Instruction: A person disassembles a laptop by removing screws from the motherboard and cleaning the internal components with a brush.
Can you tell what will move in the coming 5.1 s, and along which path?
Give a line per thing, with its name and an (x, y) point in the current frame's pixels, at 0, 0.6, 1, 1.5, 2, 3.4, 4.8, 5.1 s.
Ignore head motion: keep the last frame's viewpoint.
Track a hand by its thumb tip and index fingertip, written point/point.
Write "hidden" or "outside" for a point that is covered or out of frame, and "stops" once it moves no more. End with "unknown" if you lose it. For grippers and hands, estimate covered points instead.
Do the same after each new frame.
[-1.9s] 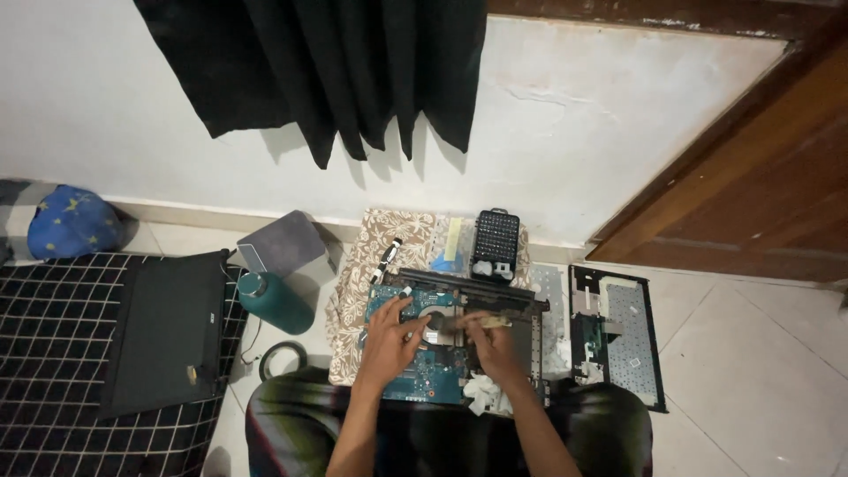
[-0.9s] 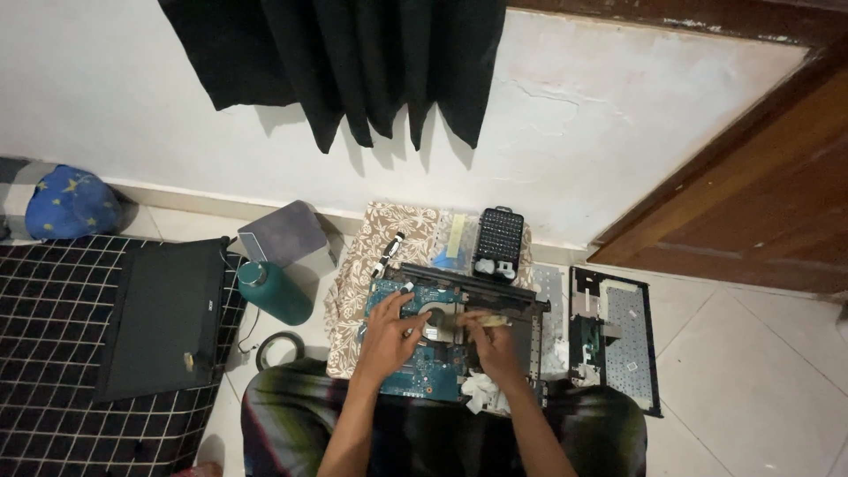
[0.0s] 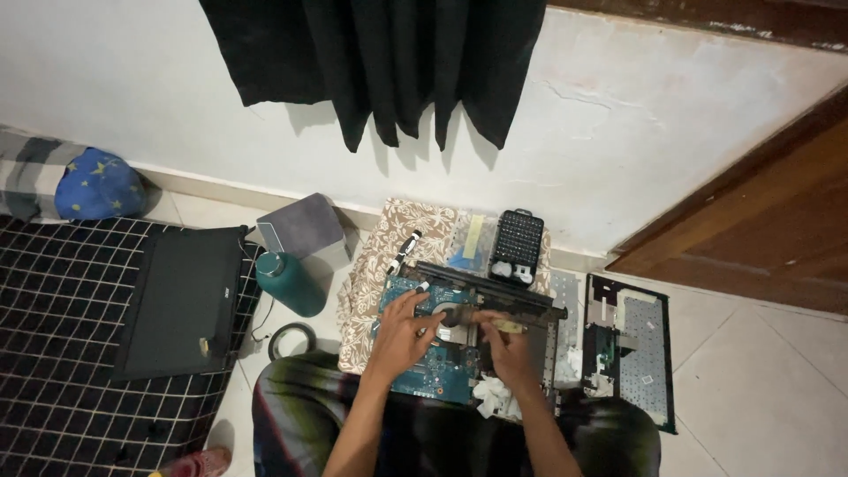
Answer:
small wooden-handled brush: (488, 321) (492, 320) (491, 327) (491, 320) (503, 313) (514, 312) (509, 320) (507, 325)
left hand: (435, 326)/(447, 319) (437, 326)/(451, 317) (438, 323)/(452, 315) (440, 324)/(452, 316) (440, 326)/(452, 316) (444, 323)/(445, 306) (443, 322)/(440, 302) (443, 325)/(439, 302)
right hand: (488, 324)/(478, 319) (492, 323)/(482, 319) (488, 327)/(480, 321) (489, 321)/(479, 316) (500, 316)/(492, 309) (510, 304)/(499, 312) (508, 312)/(497, 321) (506, 315)/(495, 326)

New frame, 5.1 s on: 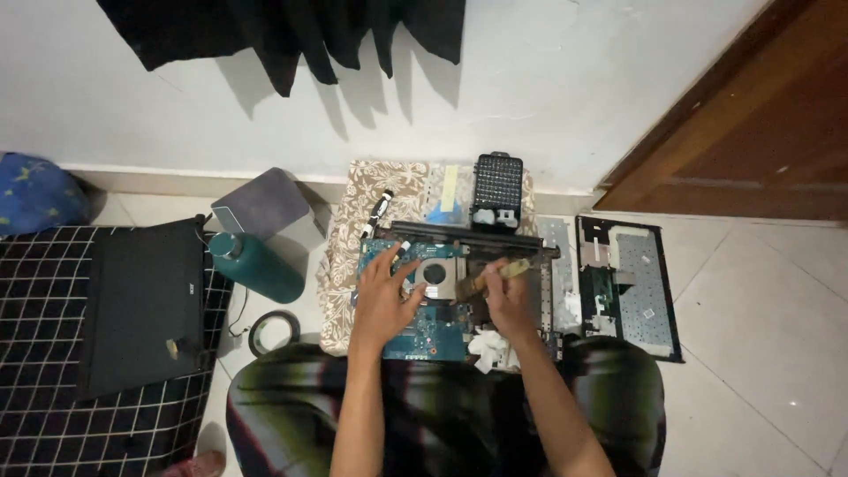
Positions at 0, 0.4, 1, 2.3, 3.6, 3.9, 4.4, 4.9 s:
black cable with yellow label and white connector: (401, 250) (401, 250) (401, 250) (401, 250) (374, 255) (376, 252) (386, 259) (392, 254)
left hand: (425, 284)/(419, 263) (424, 284)/(420, 265) (423, 292)/(417, 268) (422, 294)/(419, 272) (382, 265)/(367, 242) (388, 271)/(365, 239) (402, 270)/(393, 262) (404, 269)/(400, 250)
right hand: (491, 267)/(481, 280) (482, 272)/(477, 274) (473, 283)/(470, 276) (471, 286)/(476, 287) (471, 282)/(475, 284) (474, 279)/(475, 277) (477, 277)/(476, 266) (482, 271)/(482, 261)

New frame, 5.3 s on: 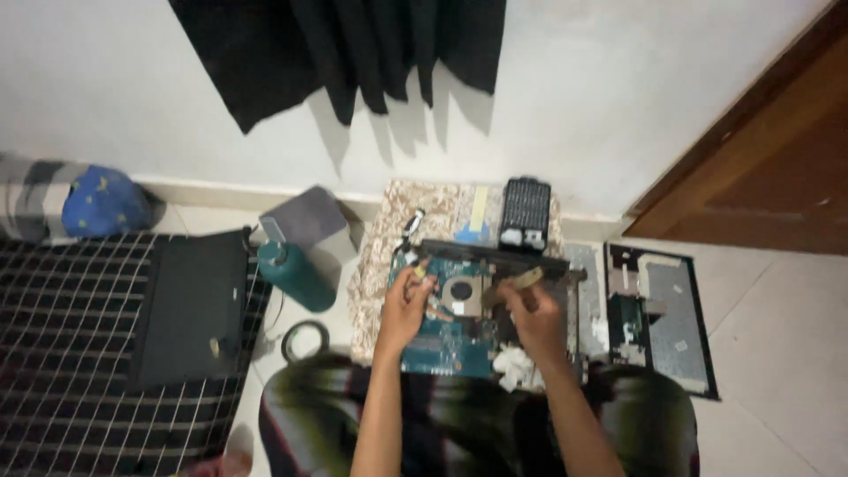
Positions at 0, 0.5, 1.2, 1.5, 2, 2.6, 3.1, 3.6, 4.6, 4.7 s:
small wooden-handled brush: (513, 285) (508, 293) (497, 300) (495, 300) (492, 295) (494, 290) (501, 285) (497, 293) (504, 298) (501, 290)
left hand: (432, 279)/(429, 268) (424, 288)/(423, 283) (428, 291)/(430, 280) stops
right hand: (505, 293)/(507, 289) (501, 300)/(504, 293) (490, 310)/(494, 299) (487, 311)/(492, 301) (495, 305)/(492, 293) (496, 290)/(495, 300) (504, 291)/(497, 287) stops

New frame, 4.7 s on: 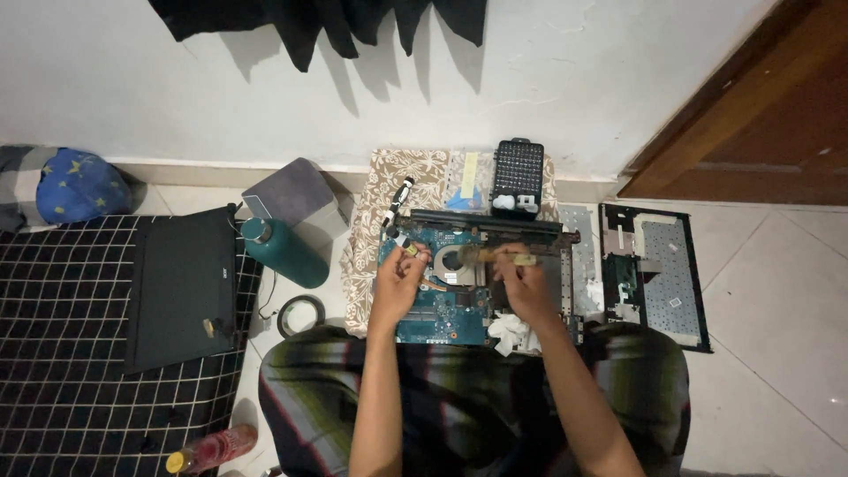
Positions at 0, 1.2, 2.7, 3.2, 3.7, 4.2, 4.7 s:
small wooden-handled brush: (496, 256) (501, 277) (497, 278) (442, 275) (444, 267) (445, 269) (462, 286)
right hand: (502, 258)/(494, 259) (511, 252)/(500, 270) (505, 258)/(497, 277) (432, 270)/(453, 293) (434, 262)/(454, 289) (430, 262)/(455, 291) (447, 280)/(462, 305)

